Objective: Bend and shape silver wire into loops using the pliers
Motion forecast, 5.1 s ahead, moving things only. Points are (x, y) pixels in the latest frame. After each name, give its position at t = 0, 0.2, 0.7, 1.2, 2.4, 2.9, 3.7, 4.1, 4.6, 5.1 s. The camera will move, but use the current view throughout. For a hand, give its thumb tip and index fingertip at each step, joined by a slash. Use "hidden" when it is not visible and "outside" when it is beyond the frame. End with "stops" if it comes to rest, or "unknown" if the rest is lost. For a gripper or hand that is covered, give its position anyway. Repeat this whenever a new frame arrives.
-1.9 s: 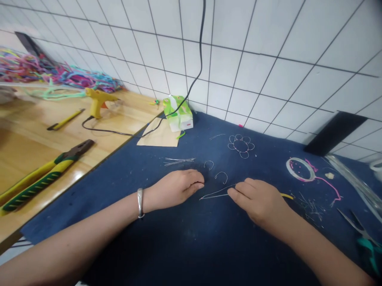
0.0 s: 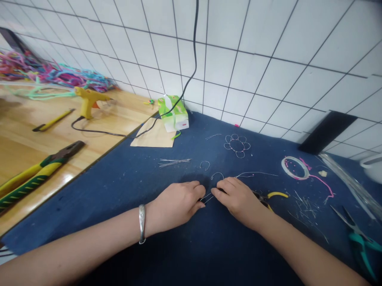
straight silver wire: (235, 177) (235, 177) (215, 195) (214, 194) (218, 187) (219, 187) (238, 186) (244, 179) (248, 177) (253, 177)
curved silver wire: (226, 180) (227, 181) (214, 195) (214, 194) (216, 188) (216, 187) (231, 185) (238, 178) (240, 176) (246, 176)
left hand: (204, 203)/(200, 201) (204, 202)/(200, 204) (206, 198)/(208, 206) (208, 203)/(211, 205) (186, 190)/(189, 196) (193, 191)/(189, 194) (236, 182)/(233, 179) (245, 179)/(243, 184) (245, 175)/(244, 180) (253, 176)/(252, 183)
right hand: (221, 194)/(214, 193) (220, 195)/(217, 197) (224, 192)/(219, 193) (225, 191)/(219, 191) (251, 187)/(249, 193) (250, 186)/(246, 192) (250, 186)/(246, 192) (248, 181)/(247, 186) (256, 177)/(251, 179) (259, 178)/(254, 181)

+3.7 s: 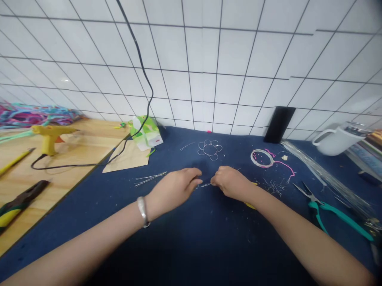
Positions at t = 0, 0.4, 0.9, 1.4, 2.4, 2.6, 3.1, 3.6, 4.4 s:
straight silver wire: (206, 185) (212, 177) (212, 175) (216, 173) (220, 172) (223, 174) (225, 174) (220, 168) (225, 176)
curved silver wire: (205, 186) (211, 177) (211, 175) (216, 173) (215, 172) (218, 176) (220, 176) (215, 171) (220, 177)
yellow-handled small pliers: (248, 203) (248, 203) (248, 203) (248, 203) (239, 195) (240, 192) (248, 188) (239, 187) (247, 195)
left hand: (199, 182)/(200, 179) (210, 178)/(211, 183) (208, 174)/(209, 178) (214, 173)/(215, 179) (211, 173)/(214, 179) (210, 180)/(217, 179) (210, 180)/(218, 180) (208, 176)/(215, 176) (216, 184)/(218, 180)
right hand: (219, 183)/(217, 188) (215, 179)/(216, 183) (219, 174)/(217, 176) (222, 173)/(220, 178) (245, 203)/(240, 190) (246, 200)/(245, 197) (249, 194)/(246, 194) (236, 190)/(234, 190) (321, 228)/(327, 207)

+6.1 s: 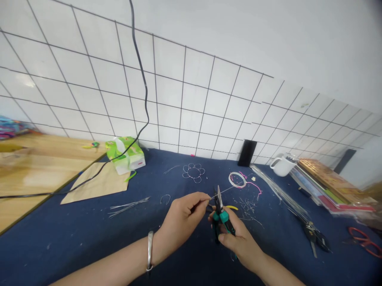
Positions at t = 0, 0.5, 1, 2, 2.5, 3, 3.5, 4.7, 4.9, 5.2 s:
straight silver wire: (213, 197) (216, 202) (215, 205) (219, 205) (219, 204) (219, 204) (219, 205) (213, 197) (200, 177) (185, 166)
teal-handled long-nose pliers: (221, 215) (224, 215) (222, 217) (225, 216) (225, 216) (226, 215) (225, 216) (275, 212) (279, 216) (278, 215)
left hand: (206, 203)/(213, 206) (206, 206)/(214, 209) (208, 210)/(218, 214) (212, 209)/(222, 214) (213, 208)/(223, 210) (213, 209)/(223, 210) (213, 209)/(222, 212) (208, 205)/(209, 199) (196, 182)/(199, 179) (184, 170)/(187, 168)
right hand: (220, 235)/(216, 209) (222, 233)/(219, 207) (220, 234)/(216, 209) (223, 232)/(218, 210) (223, 230)/(218, 209) (221, 226)/(218, 209) (223, 223)/(219, 213) (273, 219)/(276, 216) (277, 219)/(283, 214) (249, 211)/(244, 209)

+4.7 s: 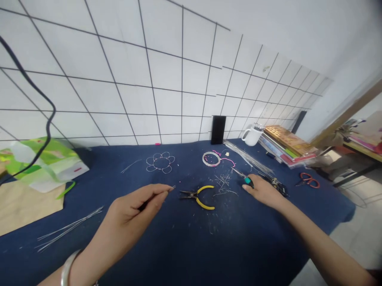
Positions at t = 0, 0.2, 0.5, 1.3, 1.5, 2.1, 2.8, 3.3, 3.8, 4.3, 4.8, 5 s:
straight silver wire: (173, 188) (146, 169) (123, 160) (136, 200) (136, 201) (142, 196) (146, 203) (152, 196) (171, 181) (173, 182) (175, 182) (180, 185)
curved silver wire: hidden hidden hidden (114, 205) (118, 203) (128, 190) (173, 154) stops
left hand: (166, 198)/(170, 190) (139, 177)/(145, 172) (122, 167)/(129, 162) (126, 167)/(129, 166) (127, 168)/(132, 168) (139, 171)/(144, 170) (149, 177)/(155, 175) (158, 181)/(164, 182) (168, 183)/(174, 186) (166, 185)/(170, 188) (169, 187)/(172, 191) (176, 193)/(180, 196)
right hand: (245, 186)/(248, 182) (249, 185)/(254, 178) (222, 186)/(217, 185) (159, 223)/(159, 224) (163, 216)/(163, 221) (179, 193)/(178, 199) (202, 168)/(204, 171) (188, 177)/(187, 176) (181, 174)/(181, 178) (185, 178)/(180, 179) (188, 179)/(186, 182) (190, 178)/(191, 184)

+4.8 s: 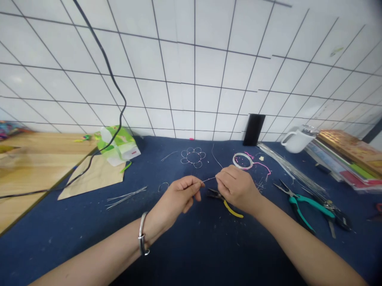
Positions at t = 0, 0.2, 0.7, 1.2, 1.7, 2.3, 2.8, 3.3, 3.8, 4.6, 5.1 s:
straight silver wire: (208, 180) (213, 185) (212, 186) (213, 192) (213, 194) (214, 193) (200, 208) (208, 206) (220, 206) (232, 216) (234, 218)
teal-handled long-nose pliers: (294, 197) (294, 197) (294, 197) (294, 197) (294, 197) (294, 197) (294, 197) (295, 203) (272, 222) (261, 232) (262, 233)
left hand: (202, 184)/(205, 189) (209, 193)/(213, 197) (209, 196)/(212, 200) (212, 200)/(215, 203) (213, 201)/(215, 204) (213, 202)/(216, 205) (207, 195)/(210, 199) (214, 201)/(217, 204) (220, 210)/(222, 217) (228, 220)/(229, 229) (230, 226)/(230, 234)
right hand: (222, 180)/(218, 183) (223, 179)/(223, 187) (224, 171)/(215, 174) (221, 177)/(215, 182) (219, 179)/(217, 186) (218, 181)/(216, 184) (245, 174)/(240, 173) (300, 216)/(299, 199) (274, 238)/(258, 210) (266, 255)/(245, 221) (266, 256)/(244, 222)

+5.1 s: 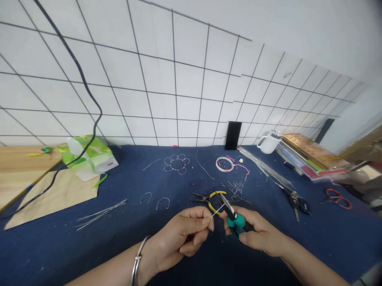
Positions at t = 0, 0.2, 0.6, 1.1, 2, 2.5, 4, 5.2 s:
straight silver wire: (214, 214) (214, 214) (216, 213) (212, 212) (162, 184) (151, 201) (200, 203) (199, 204)
teal-handled long-nose pliers: (236, 221) (235, 219) (232, 217) (237, 213) (251, 198) stops
left hand: (211, 221)/(211, 228) (211, 219)/(212, 226) (214, 222)/(215, 228) (211, 220)/(213, 225) (153, 177)/(155, 176) (144, 209)/(148, 204) (196, 208)/(205, 209) (195, 204)/(199, 209)
right hand: (240, 240)/(223, 216) (238, 238)/(224, 213) (234, 233)/(222, 212) (238, 227)/(230, 203) (196, 183)/(193, 185) (197, 182)/(195, 184) (207, 199)/(207, 203) (204, 201)/(203, 201)

